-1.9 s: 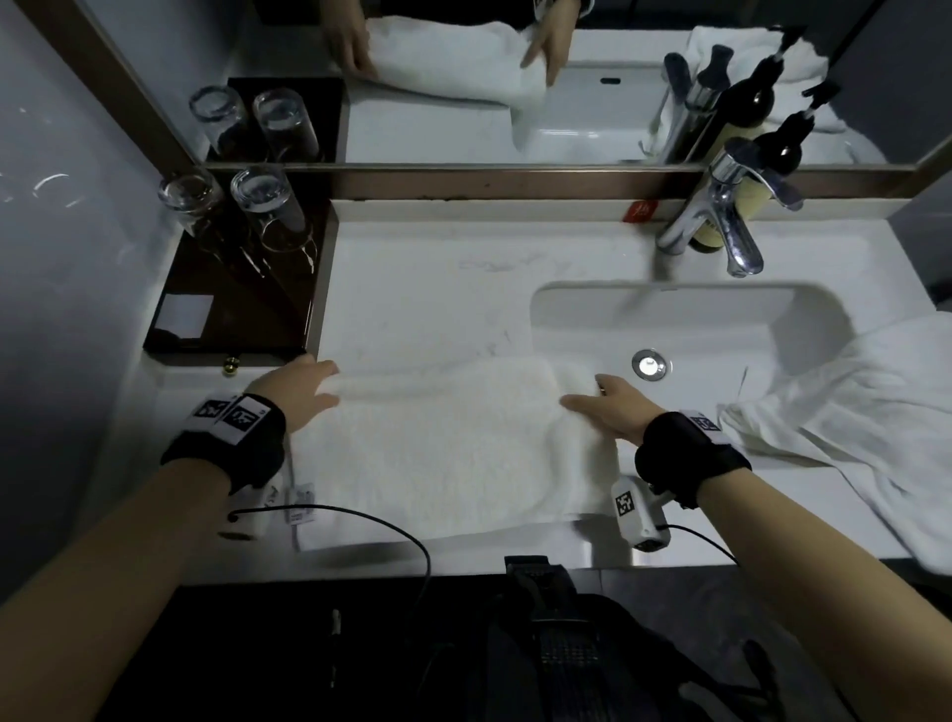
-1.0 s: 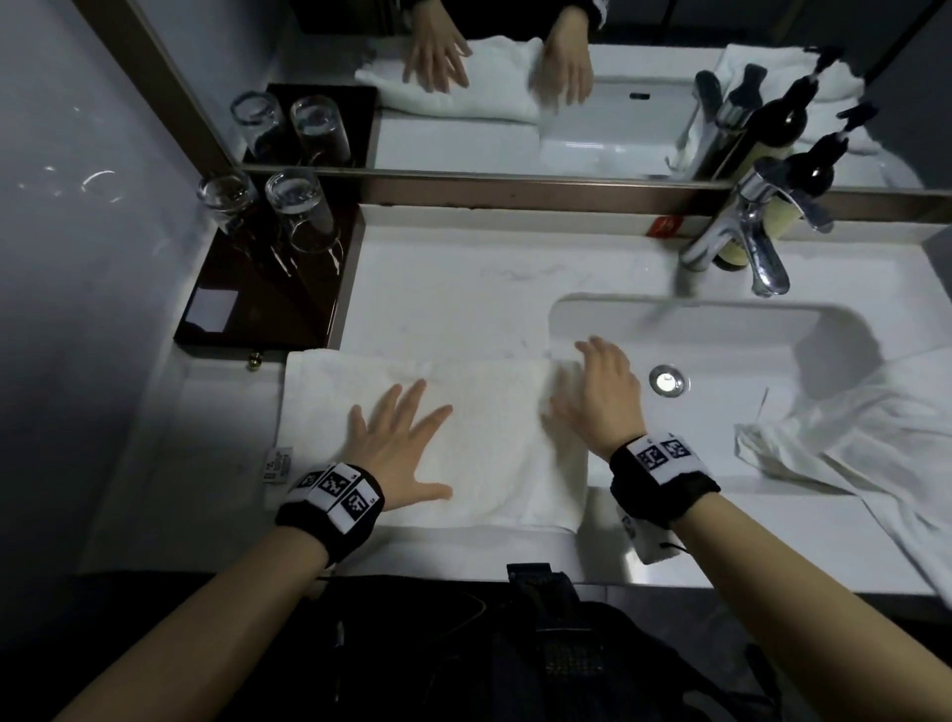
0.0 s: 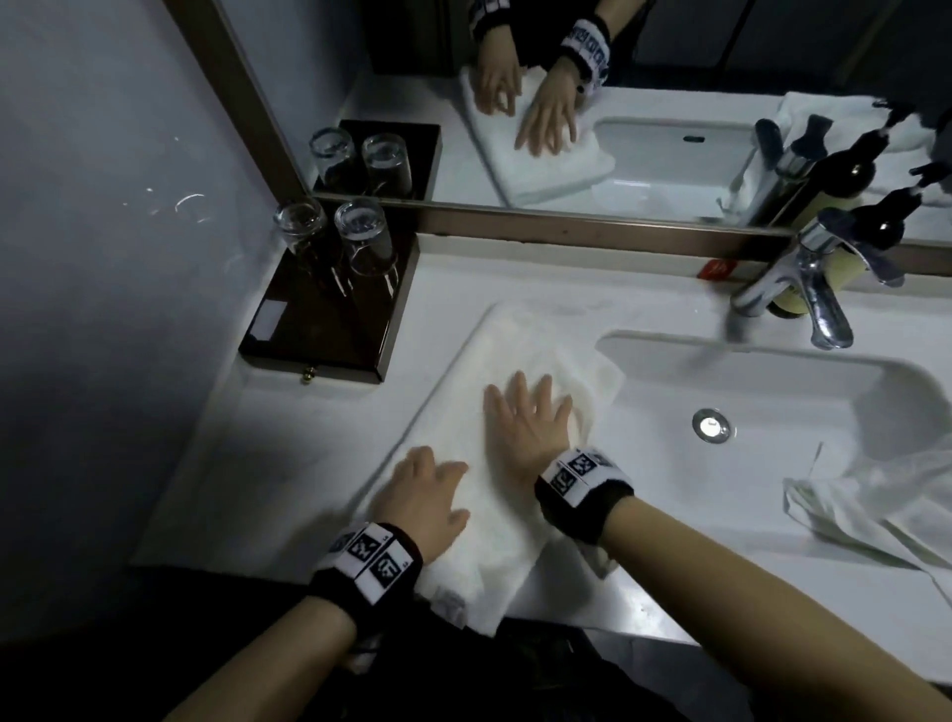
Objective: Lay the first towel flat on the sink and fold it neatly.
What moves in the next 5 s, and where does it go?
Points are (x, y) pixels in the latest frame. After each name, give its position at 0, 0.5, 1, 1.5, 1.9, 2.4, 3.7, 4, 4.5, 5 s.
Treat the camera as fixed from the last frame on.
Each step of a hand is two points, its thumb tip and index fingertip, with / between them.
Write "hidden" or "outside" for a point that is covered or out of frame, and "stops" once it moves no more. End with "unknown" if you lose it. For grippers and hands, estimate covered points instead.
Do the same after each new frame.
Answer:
thick white towel: (483, 454) (506, 447) (506, 426) (498, 396) (504, 418) (507, 426) (501, 467) (501, 479) (499, 469) (499, 457)
left hand: (468, 509)/(463, 459) (475, 490)/(476, 439) (474, 444)/(481, 354) (479, 414)/(497, 359) (454, 522)/(449, 483) (467, 552)/(447, 475) (423, 562)/(430, 563) (428, 646)/(431, 591) (429, 563)/(431, 545) (450, 570)/(467, 547)
right hand: (503, 431)/(491, 384) (508, 433)/(490, 375) (507, 397)/(524, 326) (517, 382)/(515, 340) (522, 537)/(529, 485) (522, 525)/(541, 463) (555, 597)/(546, 585) (532, 645)/(524, 590) (549, 596)/(526, 541) (536, 552)/(537, 550)

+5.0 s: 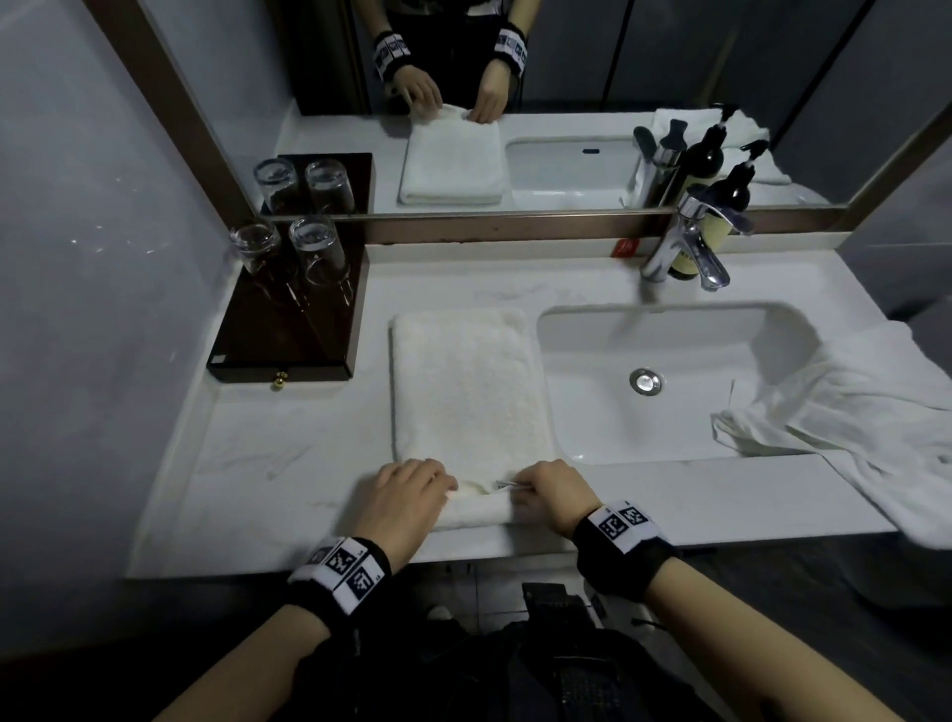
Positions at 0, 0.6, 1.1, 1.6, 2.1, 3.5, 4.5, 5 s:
thick white towel: (469, 417) (469, 407) (466, 399) (465, 391) (465, 380) (452, 394) (452, 403) (453, 393)
left hand: (441, 522)/(453, 497) (449, 471)/(453, 463) (440, 529)/(453, 482) (446, 436)/(452, 421) (418, 464)/(453, 428) (427, 426)/(436, 402) (422, 406)/(437, 381) (418, 431)/(438, 388)
right hand: (514, 492)/(514, 494) (513, 505)/(497, 493) (500, 469)/(490, 446) (511, 456)/(493, 451) (504, 426)/(481, 406) (493, 457)/(472, 417) (483, 426)/(471, 391) (473, 401)/(461, 362)

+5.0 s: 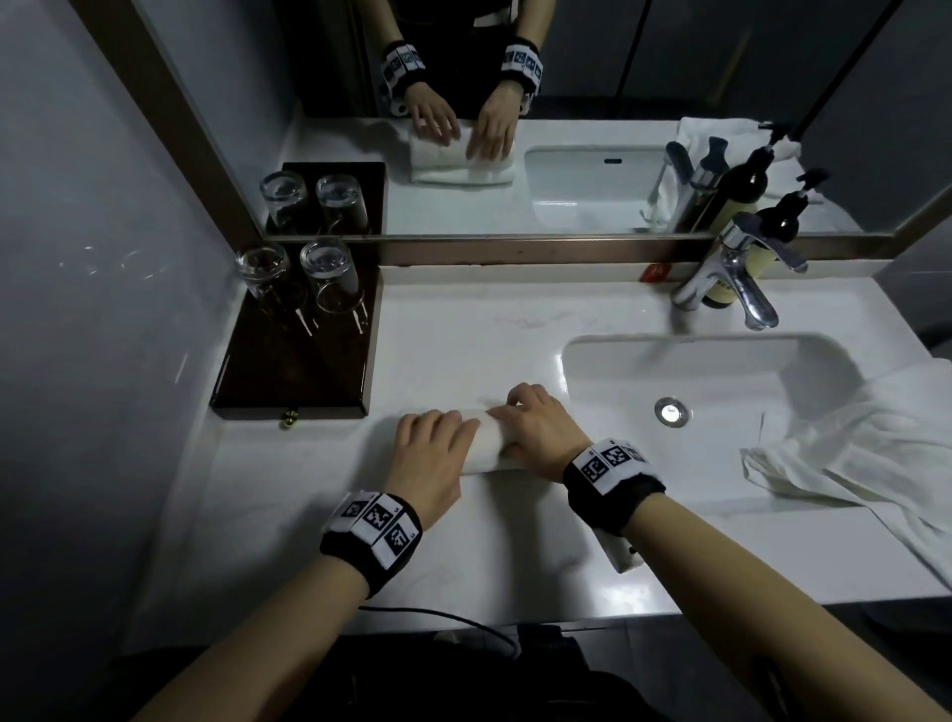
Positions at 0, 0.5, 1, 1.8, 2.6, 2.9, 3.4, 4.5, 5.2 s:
thick white towel: (480, 441) (483, 428) (477, 398) (457, 331) (450, 317) (450, 316) (444, 313) (443, 308) (458, 315)
left hand: (443, 484)/(464, 436) (452, 441)/(475, 395) (454, 436)/(460, 431) (460, 349)/(456, 324) (431, 315)/(439, 305) (434, 321)/(437, 304) (421, 314)/(426, 307) (412, 309)/(421, 283) (426, 271)/(436, 260)
right hand: (501, 449)/(488, 405) (525, 444)/(505, 408) (510, 398)/(498, 368) (484, 304)/(479, 291) (504, 341)/(479, 286) (503, 340)/(476, 283) (482, 320)/(473, 298) (511, 310)/(480, 275) (492, 284)/(483, 265)

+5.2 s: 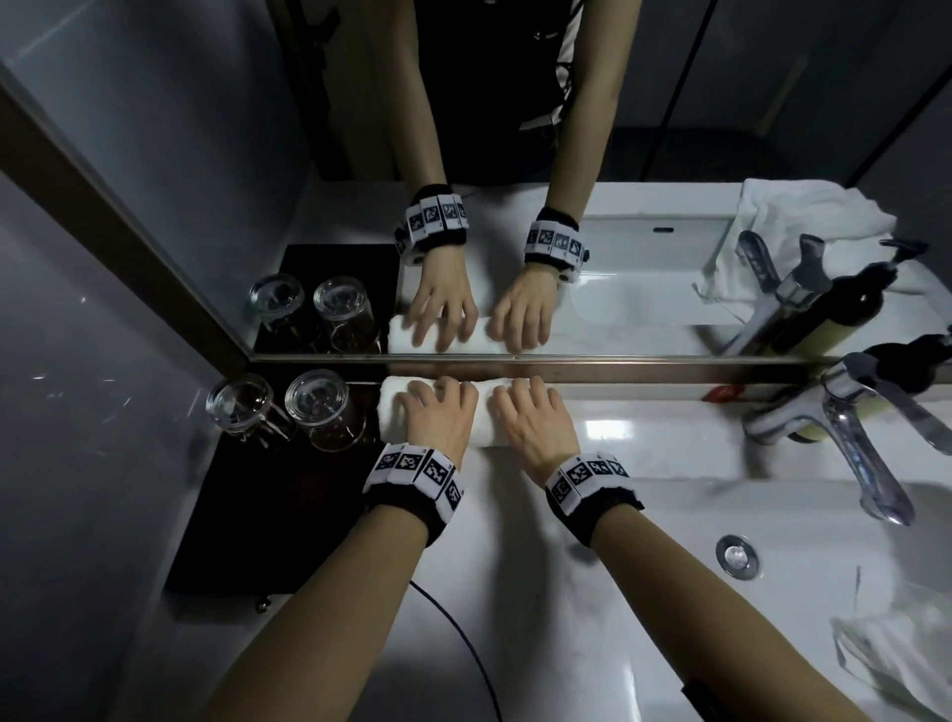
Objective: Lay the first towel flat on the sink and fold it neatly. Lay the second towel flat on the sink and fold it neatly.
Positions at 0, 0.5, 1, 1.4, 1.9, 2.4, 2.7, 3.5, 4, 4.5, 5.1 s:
thick white towel: (479, 412) (478, 413) (474, 411) (468, 409) (456, 406) stops
thin white towel with printed logo: (907, 640) (907, 640) (907, 640) (907, 640) (907, 640) (907, 640) (907, 640) outside outside (777, 589) (525, 658)
left hand: (440, 409)/(453, 390) (442, 407)/(457, 395) (440, 403)/(451, 392) (438, 439)/(455, 376) (500, 532)/(518, 516) (665, 641)/(681, 641) (823, 707)/(832, 704) outside outside (838, 592)/(873, 598) (413, 683)/(392, 653)
right hand: (521, 423)/(510, 396) (525, 419)/(507, 390) (514, 430)/(511, 421) (522, 449)/(495, 393) (599, 545)/(577, 520) outside outside outside outside outside outside

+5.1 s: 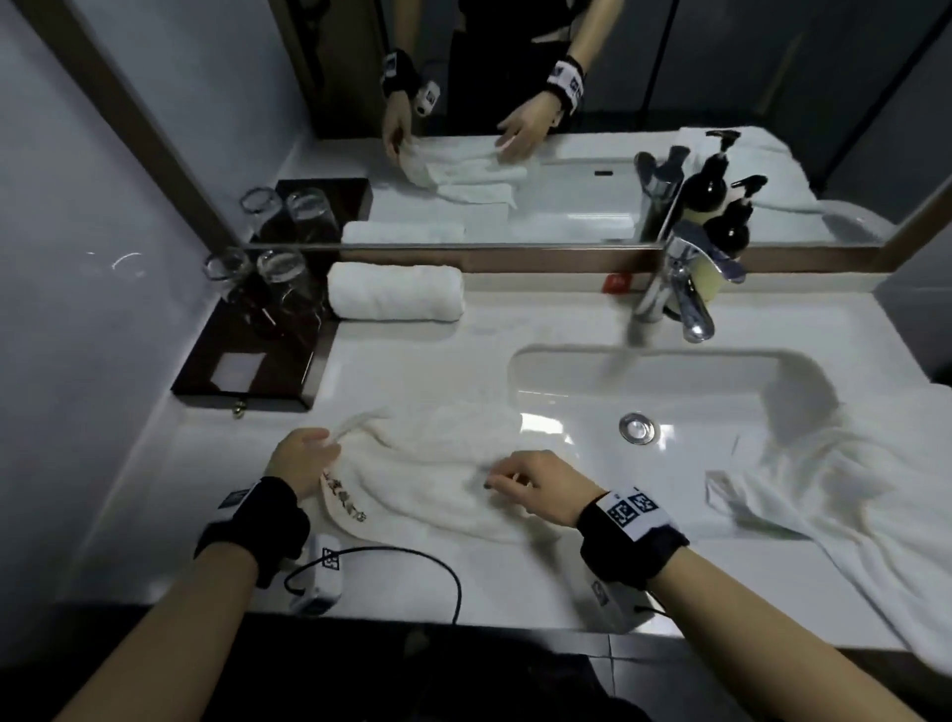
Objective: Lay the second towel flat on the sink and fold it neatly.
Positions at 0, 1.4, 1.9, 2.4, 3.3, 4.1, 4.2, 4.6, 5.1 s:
thin white towel with printed logo: (439, 473) (436, 467) (422, 503) (428, 499) (435, 532) (433, 493) (434, 496) (417, 494) (416, 493)
left hand: (335, 447)/(325, 437) (299, 505)/(303, 466) (269, 554)/(266, 509) (317, 477)/(327, 448) (346, 399)/(356, 401) (311, 396)/(326, 388) (300, 420)/(318, 413) (271, 524)/(289, 520) (306, 539)/(279, 490)
right hand: (492, 481)/(492, 488) (502, 507)/(512, 513) (506, 575)/(520, 585) (504, 455)/(504, 445) (505, 396)/(509, 400) (509, 387)/(508, 390) (504, 409)/(507, 414) (491, 557)/(495, 564) (492, 542)/(519, 518)

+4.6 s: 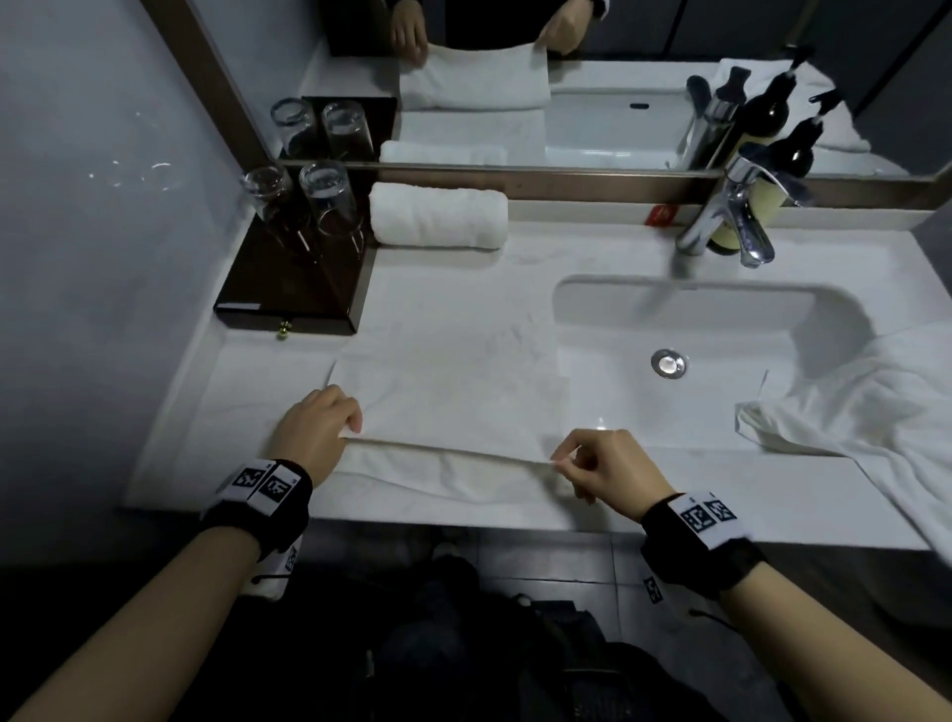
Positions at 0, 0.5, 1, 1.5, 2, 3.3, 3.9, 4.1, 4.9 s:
thin white towel with printed logo: (451, 424) (450, 431) (485, 440) (484, 444) (484, 443) (489, 453) (481, 424) (447, 398) (451, 389)
left hand: (333, 436)/(350, 432) (364, 452)/(334, 407) (393, 463)/(360, 421) (383, 448)/(366, 444) (385, 418)/(378, 380) (384, 444)/(365, 444) (369, 387)/(351, 392) (339, 407)/(314, 399) (434, 381)/(431, 367)
right hand: (554, 464)/(560, 470) (547, 455)/(569, 436) (614, 449)/(616, 434) (603, 445)/(611, 436) (607, 431)/(606, 403) (607, 459)/(618, 437) (591, 374)/(600, 369) (534, 320)/(538, 304) (486, 368)/(470, 319)

